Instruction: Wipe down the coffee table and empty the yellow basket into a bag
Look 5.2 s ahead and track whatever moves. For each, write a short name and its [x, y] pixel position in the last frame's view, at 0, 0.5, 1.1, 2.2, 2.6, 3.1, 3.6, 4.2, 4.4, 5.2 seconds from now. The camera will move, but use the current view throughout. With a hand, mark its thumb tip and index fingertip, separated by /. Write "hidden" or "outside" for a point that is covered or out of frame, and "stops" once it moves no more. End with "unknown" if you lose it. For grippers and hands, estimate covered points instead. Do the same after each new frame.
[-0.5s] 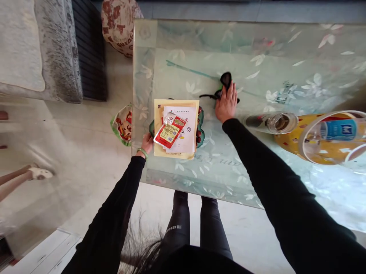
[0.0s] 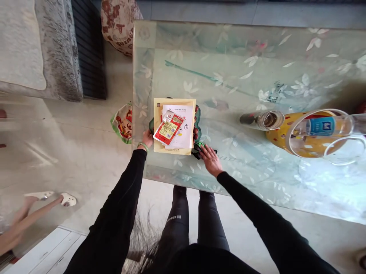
green and dark gray cleaning cloth: [200, 151] [195, 154] [207, 154] [185, 157] [183, 156] [180, 142] [183, 143] [184, 116] [188, 109] [171, 124]
green tray piled with papers and a red packet: hidden [174, 125] [181, 126] [215, 123] stops
right hand: [205, 156]/[198, 150] [196, 161]/[189, 154] [210, 160]/[203, 153] [183, 163]/[182, 155] [205, 163]/[202, 161] [199, 155]/[200, 153] stops

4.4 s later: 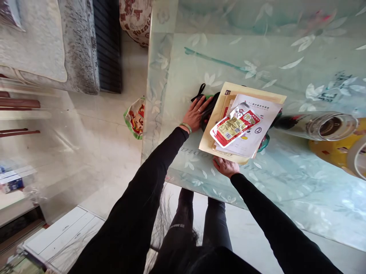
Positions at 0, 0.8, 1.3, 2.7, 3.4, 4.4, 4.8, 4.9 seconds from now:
green and dark gray cleaning cloth: [206, 106] [185, 122] [183, 120] [195, 118] [156, 98] [152, 129] [165, 159] [166, 143]
left hand: [209, 117]/[215, 106] [190, 133]/[192, 123] [189, 128]/[189, 118] [198, 128]/[203, 121] [163, 108]/[161, 97] [158, 136]/[155, 126] [173, 164]/[170, 156] [176, 152]/[173, 142]

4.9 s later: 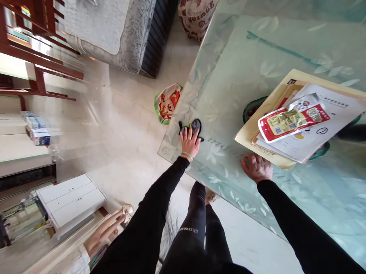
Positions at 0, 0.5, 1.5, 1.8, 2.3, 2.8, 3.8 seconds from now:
green and dark gray cleaning cloth: [192, 129] [198, 96] [195, 124] [206, 136] [207, 134] [207, 135] [202, 134]
left hand: [199, 141]/[198, 131] [205, 108]/[204, 97] [193, 133]/[194, 130] [206, 146]/[205, 149] [201, 144]/[204, 144] [209, 150]/[213, 143] [208, 140]/[208, 129]

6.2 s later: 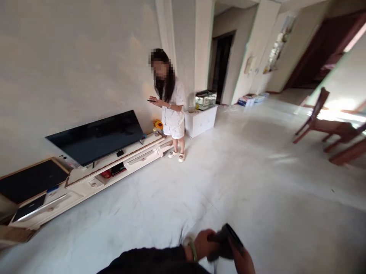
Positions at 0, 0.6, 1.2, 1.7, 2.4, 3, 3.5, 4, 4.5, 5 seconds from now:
green and dark gray cleaning cloth: hidden [274, 215] outside outside outside outside outside outside outside outside

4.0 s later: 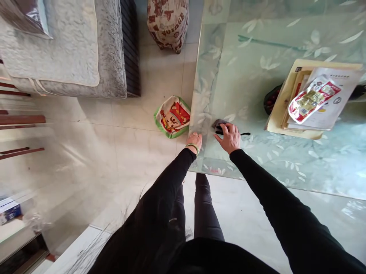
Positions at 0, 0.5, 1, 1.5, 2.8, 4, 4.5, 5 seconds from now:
green and dark gray cleaning cloth: [222, 127] [214, 122] [215, 134] [210, 129] [222, 125] [246, 136] [242, 104] [244, 106]
left hand: [208, 145]/[202, 139] [202, 140]/[201, 140] [203, 137]/[201, 139] [198, 141]/[198, 139] [196, 144]/[197, 139] [194, 146]/[196, 139] stops
right hand: [216, 134]/[219, 125] [211, 126]/[210, 119] [214, 131]/[211, 125] [210, 124]/[206, 120] [221, 128]/[218, 119] [244, 143]/[244, 134] [240, 119]/[243, 104] [242, 121]/[245, 105]

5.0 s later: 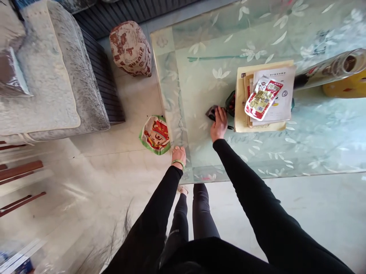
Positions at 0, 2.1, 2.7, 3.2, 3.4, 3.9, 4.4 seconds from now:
green and dark gray cleaning cloth: [215, 114] [174, 128] [183, 136] [230, 136] [188, 131] [231, 167] hidden
left hand: [182, 163]/[181, 152] [183, 182]/[185, 178] [175, 182]/[175, 175] [175, 180]/[175, 171] [175, 177]/[175, 167] [181, 175]/[184, 163] [197, 165]/[197, 152]
right hand: [217, 127]/[216, 113] [177, 131]/[170, 125] [188, 142]/[182, 133] [216, 135]/[214, 122] [193, 139]/[190, 128] [238, 170]/[228, 162] unknown

